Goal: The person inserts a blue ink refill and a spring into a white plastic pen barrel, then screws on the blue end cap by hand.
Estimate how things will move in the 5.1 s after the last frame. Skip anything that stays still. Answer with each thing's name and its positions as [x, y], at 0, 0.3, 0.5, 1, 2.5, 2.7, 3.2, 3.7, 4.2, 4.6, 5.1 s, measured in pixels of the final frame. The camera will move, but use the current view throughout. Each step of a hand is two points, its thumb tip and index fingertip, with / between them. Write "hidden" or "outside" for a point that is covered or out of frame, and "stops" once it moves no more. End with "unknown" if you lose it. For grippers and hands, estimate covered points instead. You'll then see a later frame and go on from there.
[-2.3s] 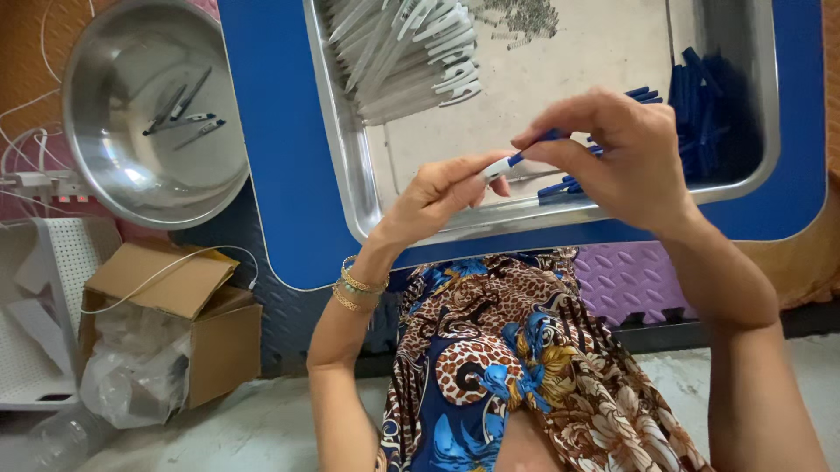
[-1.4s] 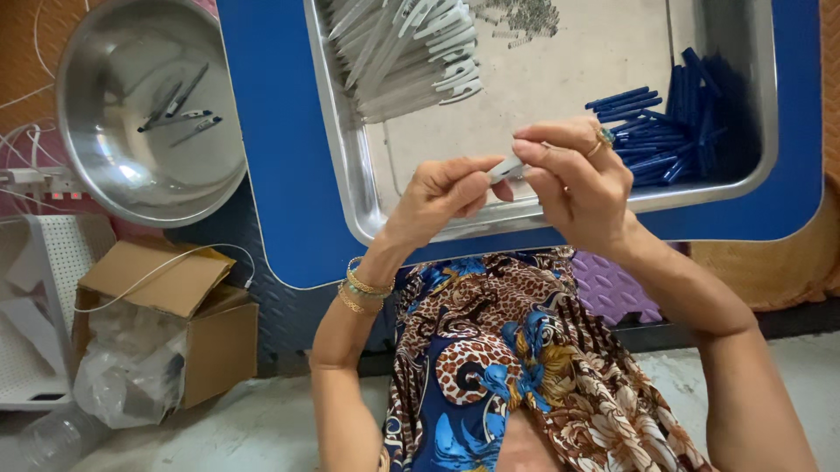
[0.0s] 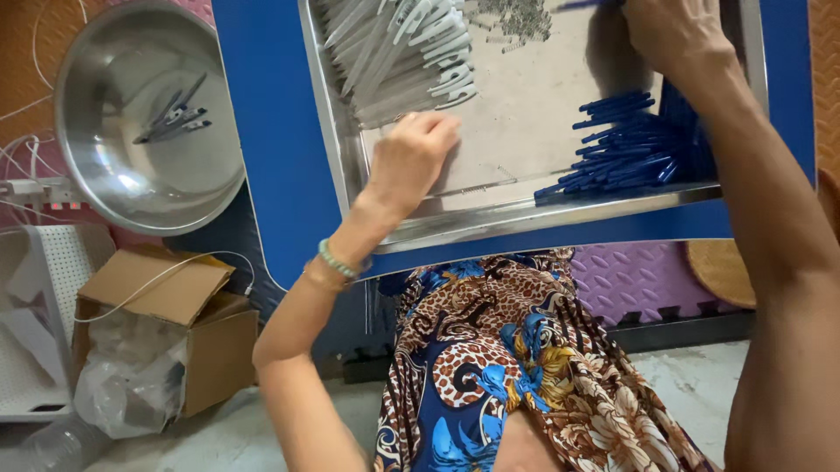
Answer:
white plastic pen barrel: hidden hidden hidden hidden hidden hidden [437, 116] [472, 147] [486, 174] [487, 181] [481, 165]
thin blue ink refill: hidden [598, 24] [593, 46] [553, 200] [505, 216] [514, 209] [550, 164] [547, 155] [536, 170] hidden hidden
small metal spring: hidden hidden hidden hidden [473, 197] [483, 189] [518, 148] hidden hidden hidden hidden
left hand: [449, 134]/[451, 130] [465, 136]/[462, 144] [501, 174]/[506, 162] [482, 175]/[497, 160] [487, 204]/[488, 189] [497, 211]/[494, 176] [457, 113]/[446, 111] [477, 151]/[473, 142] [488, 176]/[491, 164] [491, 200]/[487, 165] [490, 186]/[486, 147]

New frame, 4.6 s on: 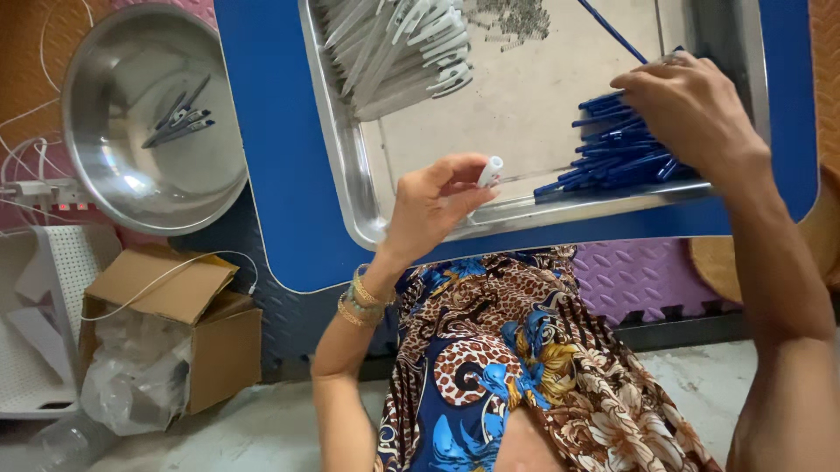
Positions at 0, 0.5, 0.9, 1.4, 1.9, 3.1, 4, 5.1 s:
white plastic pen barrel: [487, 177] [481, 161] [502, 146] [496, 146] [507, 164] [504, 158] hidden hidden
long blue end cap: hidden [603, 93] [541, 154] [563, 142] [564, 122] hidden hidden hidden
thin blue ink refill: [613, 30] [613, 30] [613, 30] [613, 30] [613, 30] [613, 30] [613, 30] [550, 162]
left hand: [492, 196]/[487, 161] [491, 182]/[486, 143] [513, 168]/[508, 127] [505, 168]/[502, 130] [516, 183]/[521, 143] [499, 174]/[511, 140] [177, 160]/[116, 142] [464, 184]/[466, 187]
right hand: [633, 97]/[616, 80] [614, 103]/[608, 90] [564, 161]/[549, 142] [580, 124]/[571, 123] [561, 117]/[565, 107] [532, 162]/[526, 128] [624, 69]/[638, 51] [594, 173]/[580, 159]

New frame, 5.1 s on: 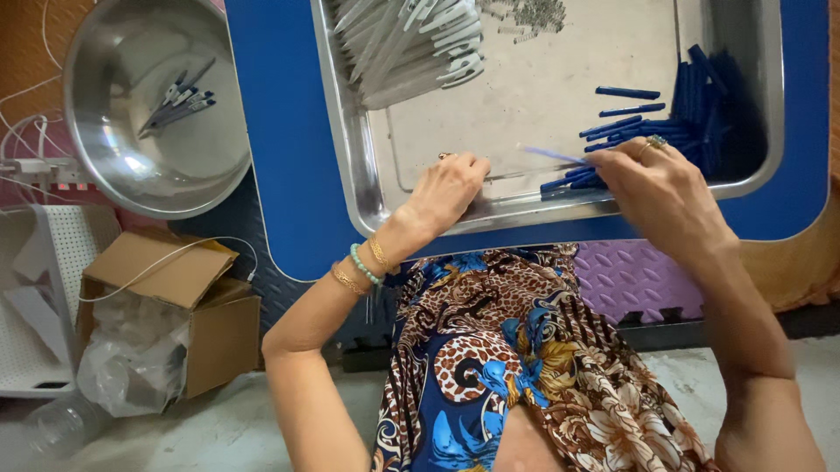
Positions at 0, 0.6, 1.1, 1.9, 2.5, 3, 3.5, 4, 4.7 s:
white plastic pen barrel: hidden hidden hidden hidden hidden [441, 98] [463, 123] [498, 147] [480, 136]
long blue end cap: [627, 92] [627, 92] [627, 92] [627, 92] [627, 92] [627, 92] [627, 92] [627, 92] [603, 93]
thin blue ink refill: [562, 157] [538, 173] [533, 177] [523, 169] [562, 118] [553, 109] [541, 125] hidden hidden
small metal spring: hidden [492, 176] [496, 178] [498, 166] [533, 106] [520, 101] hidden hidden hidden
left hand: [470, 179]/[472, 181] [487, 174]/[494, 171] [476, 185]/[491, 175] [493, 159]/[499, 136] [463, 88]/[453, 60] [455, 84]/[449, 91] [481, 137]/[479, 116] [507, 161]/[510, 137] [489, 151]/[497, 115]
right hand: [604, 171]/[590, 157] [607, 189]/[577, 162] [590, 197]/[564, 170] [557, 169]/[545, 168] [594, 132]/[589, 120] [600, 122]/[584, 115] [590, 136]/[574, 120] [542, 146]/[538, 129] [612, 100]/[606, 91]

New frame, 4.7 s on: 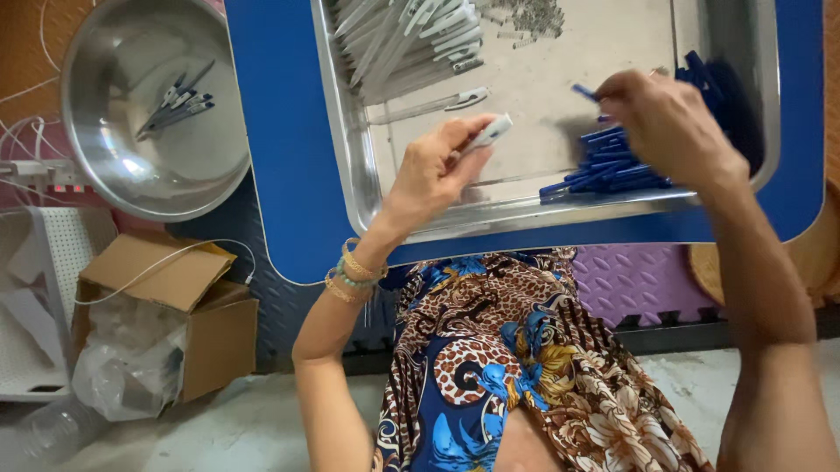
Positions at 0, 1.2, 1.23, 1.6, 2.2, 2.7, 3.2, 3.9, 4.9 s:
white plastic pen barrel: [479, 140] [486, 156] [486, 158] [495, 165] [498, 169] [497, 164] [500, 162] [486, 146] hidden
long blue end cap: [600, 98] [559, 133] [558, 133] [558, 138] [552, 142] [543, 143] [533, 143] hidden hidden
left hand: [488, 155]/[496, 120] [506, 171]/[512, 143] [507, 172]/[514, 143] [501, 180]/[517, 136] [506, 190]/[508, 158] [507, 179]/[505, 154] [504, 180]/[504, 152] [486, 165]/[488, 133] [407, 113]/[407, 87]
right hand: [609, 105]/[603, 96] [578, 122]/[577, 116] [577, 123]/[576, 118] [571, 124]/[564, 119] [533, 145]/[572, 123] [528, 150]/[528, 143] [536, 136]/[535, 129] [518, 170]/[517, 116] [614, 11]/outside

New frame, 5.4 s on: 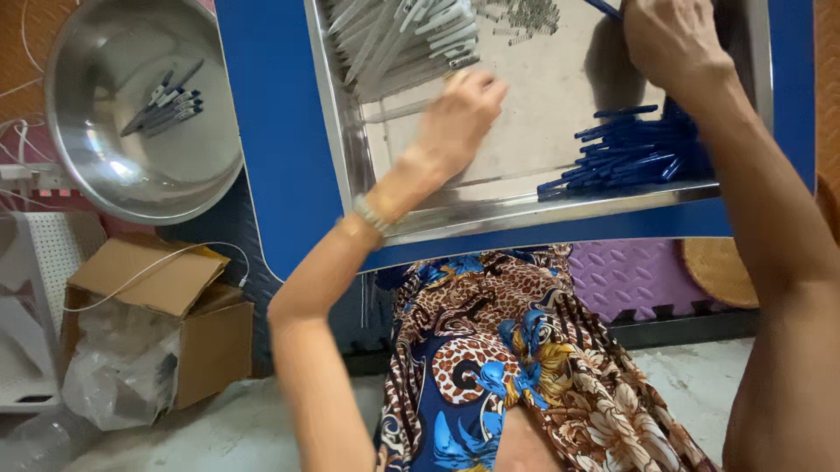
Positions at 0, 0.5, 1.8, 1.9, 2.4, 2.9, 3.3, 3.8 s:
white plastic pen barrel: [417, 108] [417, 108] [417, 108] [417, 108] [429, 115] [453, 140] [454, 142] [465, 149]
thin blue ink refill: hidden [641, 34] [514, 152] [516, 148] [542, 134] [536, 139] [530, 145] hidden
thin blue ink refill: [604, 8] [615, 40] stops
small metal spring: hidden hidden [499, 137] [500, 134] [516, 124] hidden hidden hidden
left hand: [482, 106]/[494, 101] [516, 35]/[528, 24] [512, 149]/[509, 135] [514, 161]/[511, 130] [449, 120]/[455, 104] [477, 142]/[480, 134] [474, 146]/[480, 138] [469, 165]/[472, 134]
right hand: [647, 24]/[632, 4] [663, 70]/[654, 43] [529, 168]/[524, 162] [534, 165]/[529, 158] [561, 140]/[557, 135] [571, 148]/[555, 142] [574, 160]/[556, 145] [589, 86]/[587, 69]

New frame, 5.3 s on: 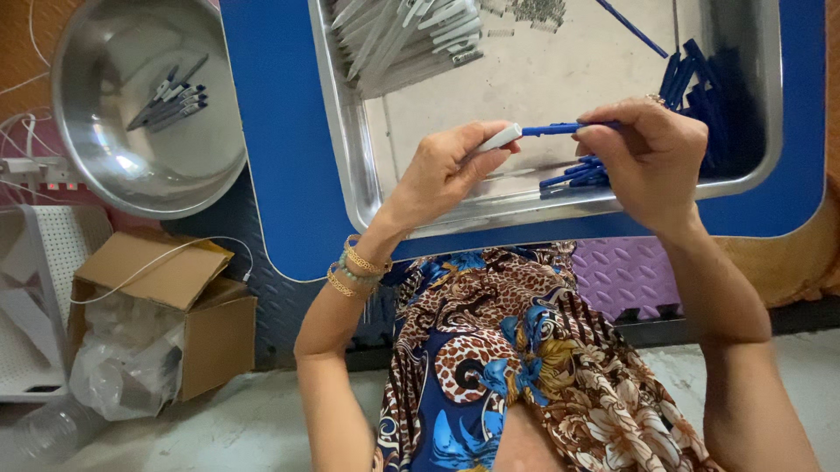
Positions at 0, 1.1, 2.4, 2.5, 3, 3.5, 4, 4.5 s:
white plastic pen barrel: [493, 142] [502, 156] [504, 141] [487, 132] [148, 108] [146, 85] hidden hidden
long blue end cap: [564, 128] [557, 135] [516, 120] [514, 119] [146, 87] hidden hidden hidden
thin blue ink refill: [633, 28] [633, 28] [633, 28] [633, 28] [633, 28] [632, 11] [622, 72] [557, 122]
left hand: [503, 157]/[517, 131] [510, 174]/[528, 133] [506, 164]/[512, 132] [480, 150]/[488, 124] [159, 124]/[144, 104] [478, 72]/[496, 69] [504, 51]/[513, 45] [506, 83]/[512, 66]
right hand: [583, 125]/[586, 119] [562, 128]/[568, 124] [534, 164]/[527, 114] [539, 144]/[535, 109] [650, 66]/[656, 42] [653, 38]/[638, 22] [644, 91]/[632, 73] [580, 147]/[576, 131]

